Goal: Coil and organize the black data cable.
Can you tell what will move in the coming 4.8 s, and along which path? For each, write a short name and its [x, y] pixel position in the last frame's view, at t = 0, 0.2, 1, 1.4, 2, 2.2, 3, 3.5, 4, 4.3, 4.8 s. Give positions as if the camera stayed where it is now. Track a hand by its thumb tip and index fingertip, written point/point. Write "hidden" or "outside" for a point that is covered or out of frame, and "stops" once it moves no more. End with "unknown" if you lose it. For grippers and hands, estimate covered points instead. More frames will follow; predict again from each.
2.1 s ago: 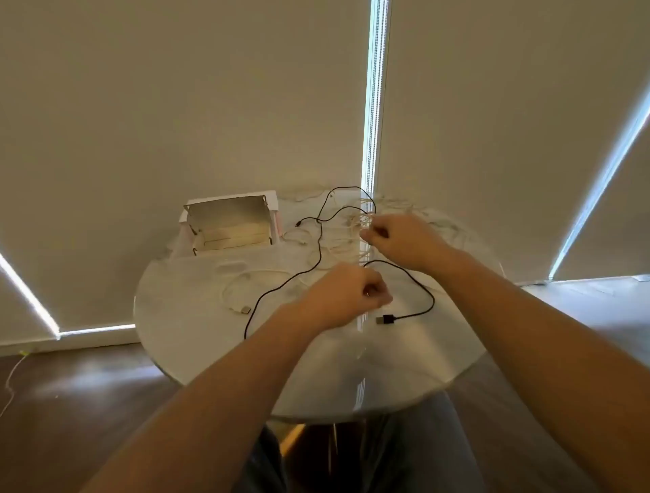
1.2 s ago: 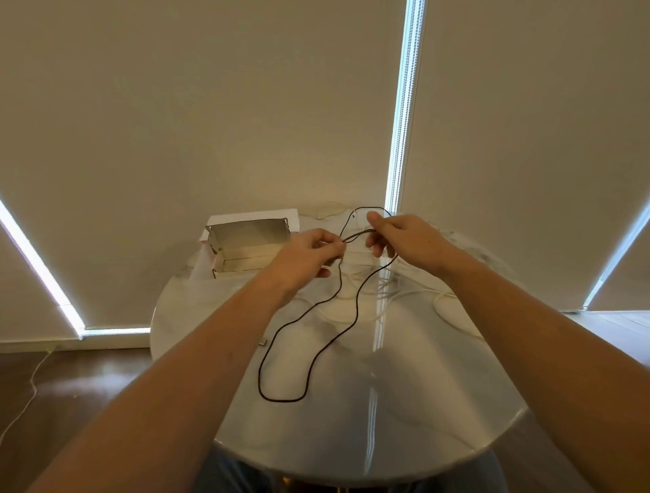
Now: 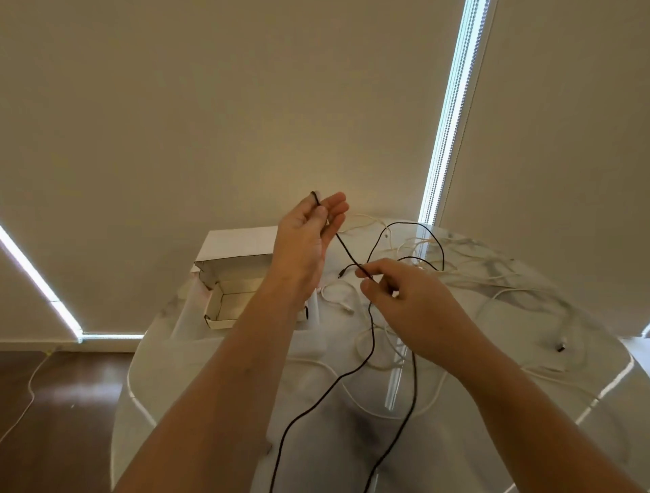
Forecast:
black data cable: [370, 335] [372, 323] [368, 299] [367, 299] [364, 295] [366, 296] [369, 280] [355, 280] [364, 270] [373, 267] [369, 261]
left hand: [323, 209]/[334, 194] [303, 211]/[310, 195] [358, 257]/[388, 242] [359, 248]/[386, 238] [327, 234]/[339, 224] [325, 238]/[343, 231] [360, 248]/[383, 243] [326, 235]/[337, 224] [344, 243]/[361, 238] [364, 252]/[381, 240] [359, 250]/[385, 242]
right hand: [364, 275]/[355, 272] [377, 288]/[379, 300] [398, 153]/[397, 161] [400, 197]/[396, 208] [364, 302]/[356, 302] [376, 306]/[373, 315] [394, 194]/[390, 199] [362, 297]/[350, 291] [385, 278]/[378, 280] [400, 202]/[392, 208] [393, 218]/[383, 226]

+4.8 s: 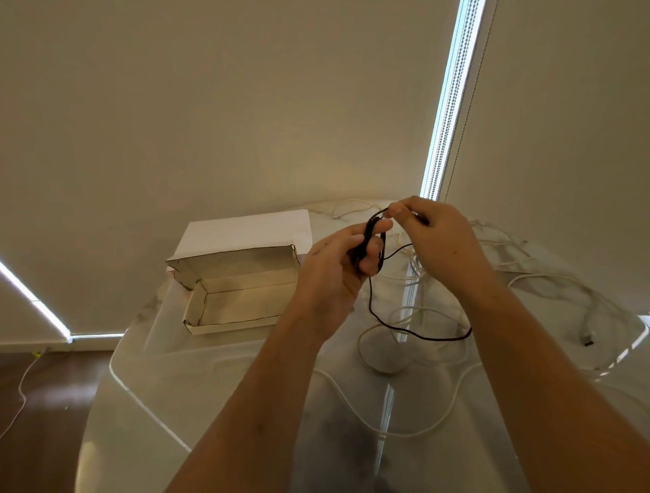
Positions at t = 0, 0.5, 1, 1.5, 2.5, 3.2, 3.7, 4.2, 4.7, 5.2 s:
black data cable: [370, 251] [335, 242] [339, 242] [360, 243] [288, 214] [372, 246] [351, 219] [301, 218] [344, 232] [370, 250]
left hand: [358, 240]/[388, 230] [317, 215]/[330, 202] [329, 216]/[350, 210] [347, 235]/[382, 238] [274, 202]/[287, 189] [359, 239]/[391, 234] [337, 208]/[365, 200] [289, 207]/[301, 195] [336, 223]/[359, 225] [358, 237]/[393, 236]
right hand: [397, 201]/[385, 211] [359, 273]/[367, 292] [391, 227]/[393, 245] [397, 196]/[394, 197] [339, 268]/[326, 274] [434, 156]/[415, 171] [381, 214]/[366, 233] [348, 274]/[344, 281] [369, 225]/[365, 239] [418, 185]/[401, 190]

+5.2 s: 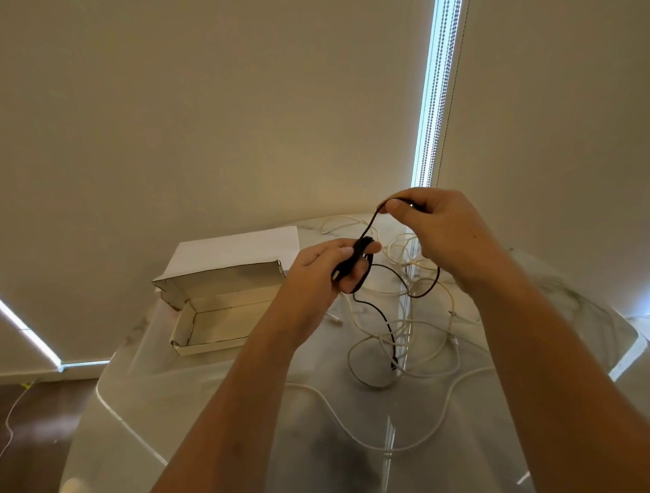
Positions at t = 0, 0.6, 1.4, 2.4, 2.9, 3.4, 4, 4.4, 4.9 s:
black data cable: [353, 262] [306, 238] [341, 249] [299, 224] [285, 230] [318, 241] [344, 252] [307, 226] [251, 222]
left hand: [342, 250]/[375, 248] [293, 230]/[311, 219] [334, 238]/[357, 241] [281, 216]/[303, 203] [274, 223]/[284, 210] [309, 231]/[330, 233] [328, 235]/[362, 245] [290, 214]/[315, 205] [239, 215]/[249, 202]
right hand: [396, 197]/[380, 203] [340, 276]/[348, 299] [358, 216]/[350, 231] [363, 240]/[353, 242] [346, 276]/[345, 282] [354, 207]/[341, 219] [378, 205]/[367, 214] [350, 238]/[337, 241] [389, 269]/[367, 261]

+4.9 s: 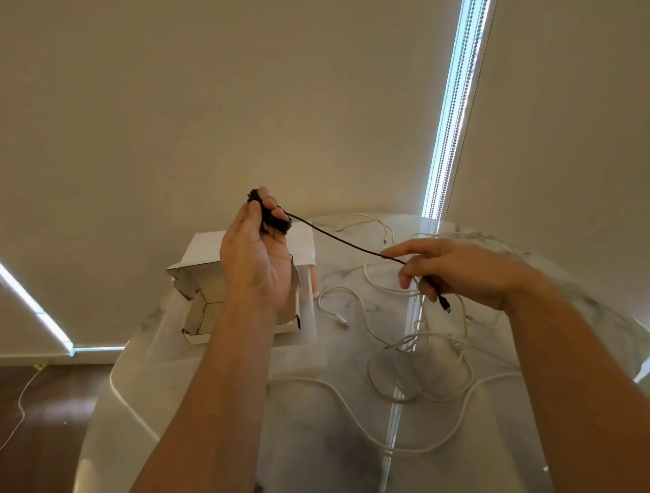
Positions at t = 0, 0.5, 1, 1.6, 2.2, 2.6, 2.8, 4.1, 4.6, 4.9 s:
black data cable: [271, 215] [255, 216] [266, 220] [373, 262] [383, 264] [376, 255] [370, 248] [352, 246] [353, 250] [358, 251]
left hand: [259, 207]/[269, 194] [243, 210]/[250, 196] [255, 212]/[263, 202] [364, 254]/[386, 256] [373, 233]/[390, 264] [363, 223]/[383, 245] [353, 221]/[371, 239] [328, 217]/[350, 243] [332, 221]/[360, 238] [336, 223]/[357, 247]
right hand: [407, 268]/[385, 258] [441, 252]/[419, 267] [443, 271]/[411, 283] [443, 160]/[412, 168] [449, 203]/[443, 200] [406, 244]/[404, 241] [397, 242]/[395, 242] [361, 246]/[360, 231] [361, 245]/[358, 235] [350, 265]/[356, 231]

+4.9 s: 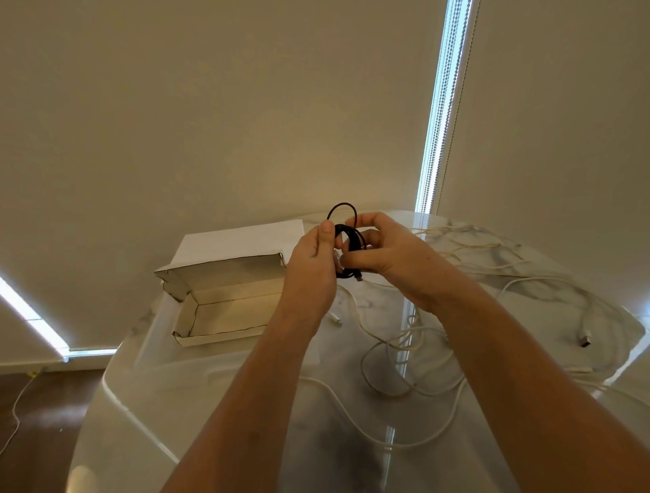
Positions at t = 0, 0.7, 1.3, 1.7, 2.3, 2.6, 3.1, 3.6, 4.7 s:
black data cable: [348, 248] [342, 247] [349, 234] [347, 234] [340, 243] [332, 235] [357, 238] [344, 259] [346, 243]
left hand: [325, 221]/[347, 244] [315, 216]/[334, 245] [323, 215]/[341, 219] [323, 214]/[344, 231] [316, 219]/[340, 236] [307, 220]/[330, 234] [339, 241]/[349, 238] [324, 243]/[337, 263] [328, 234]/[342, 245]
right hand: [341, 262]/[346, 228] [426, 195]/[412, 196] [392, 228]/[383, 229] [365, 235]/[354, 234] [341, 238]/[335, 243] [347, 247]/[346, 242] [378, 226]/[373, 221] [374, 226]/[369, 226] [370, 223]/[360, 232]

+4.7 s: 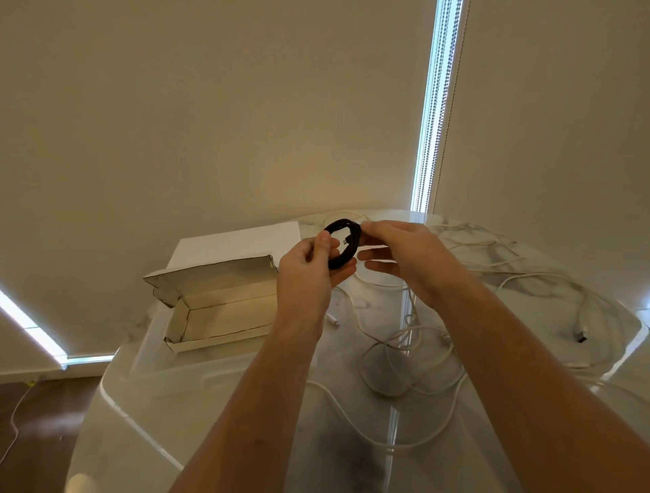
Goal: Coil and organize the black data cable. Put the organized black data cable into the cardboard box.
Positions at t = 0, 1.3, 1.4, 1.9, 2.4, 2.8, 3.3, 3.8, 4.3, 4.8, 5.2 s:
black data cable: [341, 244] [331, 240] [329, 240] [283, 280] [185, 312] [182, 312] [195, 316] [201, 323] [196, 322] [190, 330] [184, 338]
left hand: [323, 235]/[338, 246] [312, 229]/[327, 234] [312, 227]/[328, 233] [268, 272]/[286, 266] [168, 310]/[199, 301] [168, 304]/[174, 295] [170, 321]/[175, 323] [166, 330]/[179, 328] [163, 329]/[175, 328] [223, 301]/[221, 321] [301, 301]/[298, 324]
right hand: [365, 224]/[355, 233] [354, 235]/[343, 238] [352, 235]/[346, 235] [309, 269]/[309, 265] [207, 298]/[213, 294] [203, 305]/[209, 299] [219, 301]/[226, 309] [225, 307]/[231, 312] [231, 308]/[230, 311] [245, 296]/[242, 303] [318, 291]/[323, 307]

